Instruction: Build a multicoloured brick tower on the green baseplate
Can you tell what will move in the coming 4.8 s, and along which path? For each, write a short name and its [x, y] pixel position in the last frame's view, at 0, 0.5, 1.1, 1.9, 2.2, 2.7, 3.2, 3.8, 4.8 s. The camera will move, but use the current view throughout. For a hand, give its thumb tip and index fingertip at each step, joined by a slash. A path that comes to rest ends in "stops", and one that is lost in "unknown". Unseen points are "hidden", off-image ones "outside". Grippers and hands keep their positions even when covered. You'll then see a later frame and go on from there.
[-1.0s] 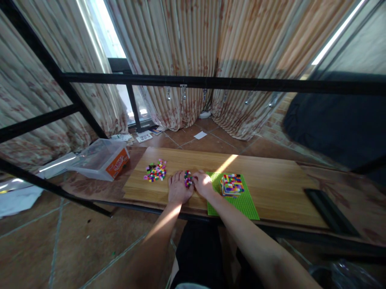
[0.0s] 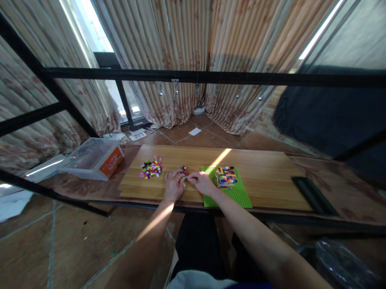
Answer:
small pale toy brick: [186, 177] [214, 172] [233, 164] [222, 167] [222, 167] [222, 167] [224, 166] hidden hidden
left hand: [184, 178]/[186, 177] [184, 177]/[185, 176] [183, 176]/[185, 176] [183, 177]/[184, 176] [183, 177]/[184, 176] [183, 177]/[184, 176] [183, 177]/[184, 176] [186, 176]/[186, 173] [247, 206]/[241, 208]
right hand: [189, 180]/[186, 181] [215, 175]/[211, 173] [235, 164]/[229, 163] [225, 167]/[220, 169] [225, 167]/[221, 168] [222, 166]/[221, 167] [222, 167]/[222, 168] [235, 186]/[229, 185] [244, 210]/[237, 205]

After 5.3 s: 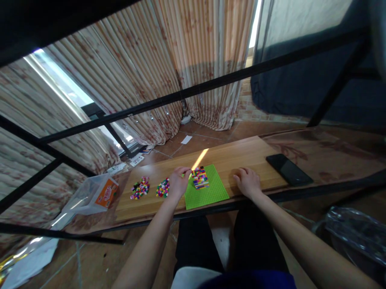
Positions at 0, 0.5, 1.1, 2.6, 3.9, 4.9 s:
left hand: [190, 171]/[192, 172] [196, 169]/[197, 172] [194, 170]/[196, 171] [196, 171]/[198, 172] [188, 166]/[191, 170] [168, 179]/[171, 178]

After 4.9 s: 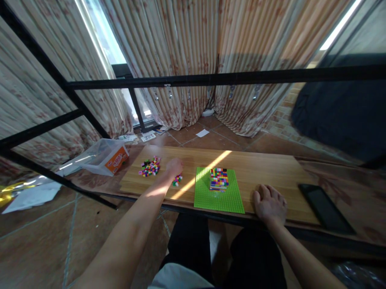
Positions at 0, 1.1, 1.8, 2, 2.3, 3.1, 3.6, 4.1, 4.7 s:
small red toy brick: hidden [194, 169] [211, 165] [212, 166] [213, 167] [214, 166] [214, 167] hidden hidden
left hand: [180, 167]/[183, 167] [194, 169]/[195, 171] [209, 168]/[216, 162] [211, 168]/[217, 161] [211, 169]/[217, 159] [213, 167]/[216, 163] [214, 168]/[217, 165] [197, 165]/[201, 161] [174, 189]/[175, 186]

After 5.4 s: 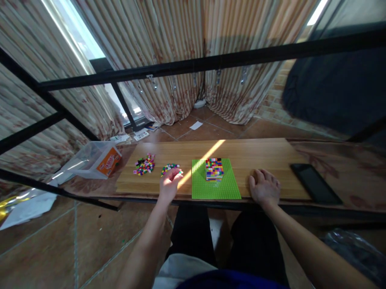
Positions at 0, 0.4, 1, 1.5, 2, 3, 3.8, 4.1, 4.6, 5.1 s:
small light-coloured toy brick: [182, 173] [196, 166] [205, 158] [206, 159] [206, 159] [207, 159] hidden hidden hidden hidden
left hand: [181, 175]/[181, 172] [198, 169]/[198, 164] [204, 159]/[206, 157] [205, 160]/[208, 153] [206, 158]/[205, 150] [206, 159]/[208, 158] [197, 162]/[201, 160] [199, 169]/[208, 158] [202, 171]/[209, 159] [174, 182]/[171, 182]

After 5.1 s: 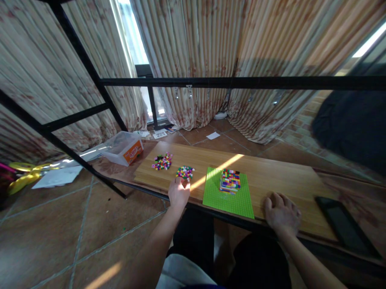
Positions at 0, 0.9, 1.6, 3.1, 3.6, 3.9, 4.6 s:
left hand: [187, 183]/[185, 182] [234, 174]/[234, 175] [239, 174]/[237, 177] [242, 169]/[238, 173] [242, 173]/[240, 176] [241, 173]/[240, 176] [242, 174]/[237, 179]

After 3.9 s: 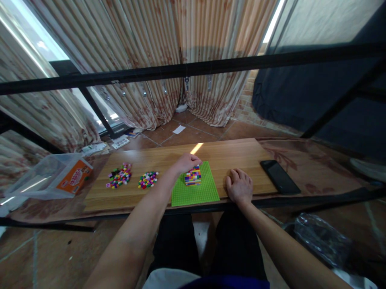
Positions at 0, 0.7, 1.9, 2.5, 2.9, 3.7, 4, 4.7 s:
small yellow toy brick: hidden hidden hidden hidden hidden [181, 168] [186, 167] [196, 164]
left hand: [201, 163]/[201, 166] [201, 165]/[198, 171] [165, 176]/[167, 174] [156, 184]/[158, 181] [155, 185]/[157, 183] [180, 171]/[183, 170] [195, 165]/[197, 164] [195, 167]/[196, 162]

